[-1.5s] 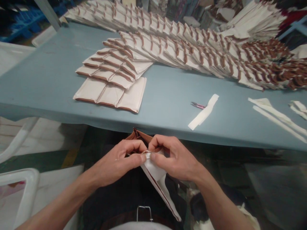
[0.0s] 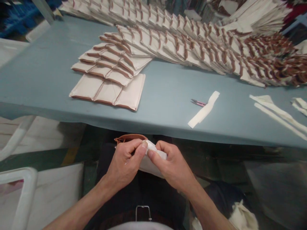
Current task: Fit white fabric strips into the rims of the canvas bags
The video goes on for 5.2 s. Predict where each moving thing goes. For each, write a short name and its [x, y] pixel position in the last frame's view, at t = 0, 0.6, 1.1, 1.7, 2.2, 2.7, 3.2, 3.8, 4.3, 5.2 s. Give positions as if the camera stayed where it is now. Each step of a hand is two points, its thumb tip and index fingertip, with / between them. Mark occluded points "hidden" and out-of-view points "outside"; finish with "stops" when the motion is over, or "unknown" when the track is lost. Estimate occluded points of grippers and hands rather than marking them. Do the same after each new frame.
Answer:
white canvas bag with brown lining: [144, 162] [140, 159] [136, 163] [140, 177] [139, 168] [140, 168] [140, 172] [140, 175] [141, 173] [138, 161]
white fabric strip: [154, 149] [151, 148] [159, 177] [154, 189] [146, 184] [147, 186] [151, 190] [143, 194] [136, 194] [152, 201]
left hand: [145, 144]/[143, 159] [143, 137]/[142, 147] [147, 141]/[146, 150] [158, 156]/[152, 170] [145, 155]/[144, 161] [137, 162]/[149, 158] [142, 156]/[137, 172] [144, 170]/[132, 174] [141, 165]/[126, 173] [158, 173]/[131, 184]
right hand: [150, 151]/[159, 159] [153, 152]/[159, 163] [158, 184]/[153, 202] [157, 167]/[153, 130] [136, 166]/[165, 164] [148, 147]/[158, 168] [151, 164]/[161, 175] [149, 169]/[153, 178] [151, 163]/[152, 172] [158, 149]/[157, 161]

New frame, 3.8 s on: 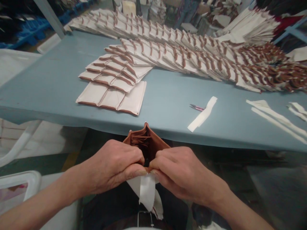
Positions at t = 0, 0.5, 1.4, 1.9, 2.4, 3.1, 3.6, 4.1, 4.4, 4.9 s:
white canvas bag with brown lining: [144, 174] [145, 172] [142, 160] [143, 172] [152, 184] [148, 171] [143, 172] [145, 176] [142, 178] [136, 177]
white fabric strip: [147, 192] [141, 191] [155, 197] [149, 203] [182, 204] [175, 158] hidden hidden hidden hidden
left hand: [148, 169]/[136, 173] [145, 165]/[131, 173] [160, 172]/[136, 182] [169, 188]/[138, 168] [126, 143]/[130, 161] [146, 150]/[145, 155] [144, 147]/[141, 154] [139, 142]/[144, 148] [134, 138]/[136, 147] [136, 144]/[135, 151]
right hand: [153, 168]/[156, 177] [154, 162]/[155, 171] [160, 149]/[159, 162] [137, 163]/[148, 174] [169, 156]/[183, 172] [167, 124]/[164, 132] [152, 150]/[157, 153] [150, 146]/[155, 149] [147, 143]/[153, 147] [141, 145]/[150, 151]

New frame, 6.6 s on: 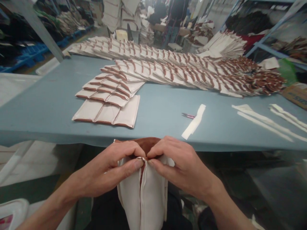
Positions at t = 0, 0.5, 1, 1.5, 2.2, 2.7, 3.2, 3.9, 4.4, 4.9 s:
white canvas bag with brown lining: [143, 188] [144, 189] [138, 196] [136, 194] [140, 193] [141, 197] [139, 195] [127, 202] [122, 189] [114, 196]
left hand: [141, 160]/[141, 169] [145, 161]/[142, 171] [141, 170]/[135, 181] [137, 166]/[132, 177] [140, 168]/[133, 180] [139, 175]/[133, 184] [136, 166]/[129, 174] [130, 172]/[122, 184] [121, 161]/[120, 171] [116, 161]/[134, 159]
right hand: [151, 159]/[150, 165] [151, 159]/[154, 170] [154, 161]/[152, 166] [146, 166]/[145, 166] [147, 161]/[144, 168] [149, 168]/[149, 172] [146, 153]/[150, 166] [129, 173]/[141, 171] [131, 161]/[131, 167] [134, 165]/[135, 167]

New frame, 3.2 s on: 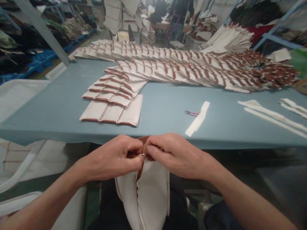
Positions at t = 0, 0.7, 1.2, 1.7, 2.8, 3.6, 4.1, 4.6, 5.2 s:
white canvas bag with brown lining: [143, 187] [131, 191] [127, 181] [120, 187] [139, 168] [127, 171] [143, 175] [138, 183] [132, 188]
left hand: [139, 160]/[133, 167] [133, 164]/[126, 176] [125, 156]/[125, 165] [120, 156]/[137, 153] [146, 153]/[136, 164] [139, 136]/[122, 151] [134, 167]/[140, 165] [134, 162]/[138, 165] [133, 162]/[140, 167]
right hand: [149, 148]/[153, 160] [133, 166]/[144, 164] [135, 156]/[135, 161] [137, 159]/[138, 161] [142, 163]/[161, 162] [155, 139]/[159, 147] [166, 141]/[166, 150] [164, 149]/[157, 155] [140, 167]/[152, 162]

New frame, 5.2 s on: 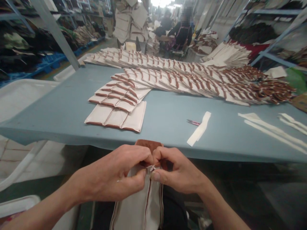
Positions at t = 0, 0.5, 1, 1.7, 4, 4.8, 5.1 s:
left hand: [141, 169]/[148, 175] [138, 173]/[136, 177] [139, 167]/[138, 175] [146, 166]/[139, 173] [136, 164]/[137, 172] [135, 171]/[136, 178] [137, 165]/[137, 174]
right hand: [148, 176]/[159, 171] [146, 171]/[151, 176] [153, 167]/[152, 172] [154, 163]/[153, 167] [149, 169]/[150, 173] [149, 172]/[150, 177] [150, 170]/[149, 173]

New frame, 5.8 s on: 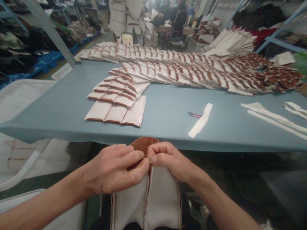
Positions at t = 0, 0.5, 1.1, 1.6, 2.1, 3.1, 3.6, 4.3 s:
white canvas bag with brown lining: [146, 192] [142, 179] [138, 189] [133, 179] [125, 182] [157, 180] [161, 180] [158, 189]
left hand: [140, 164]/[148, 167] [146, 156]/[136, 169] [153, 157]/[126, 162] [125, 154]/[117, 169] [125, 162]/[120, 166] [145, 154]/[144, 167] [144, 153]/[147, 161] [150, 165]/[149, 175]
right hand: [150, 162]/[156, 166] [154, 160]/[156, 168] [148, 167]/[164, 168] [157, 145]/[159, 154] [143, 143]/[142, 147] [154, 150]/[158, 156] [155, 151]/[160, 158] [156, 164]/[160, 169]

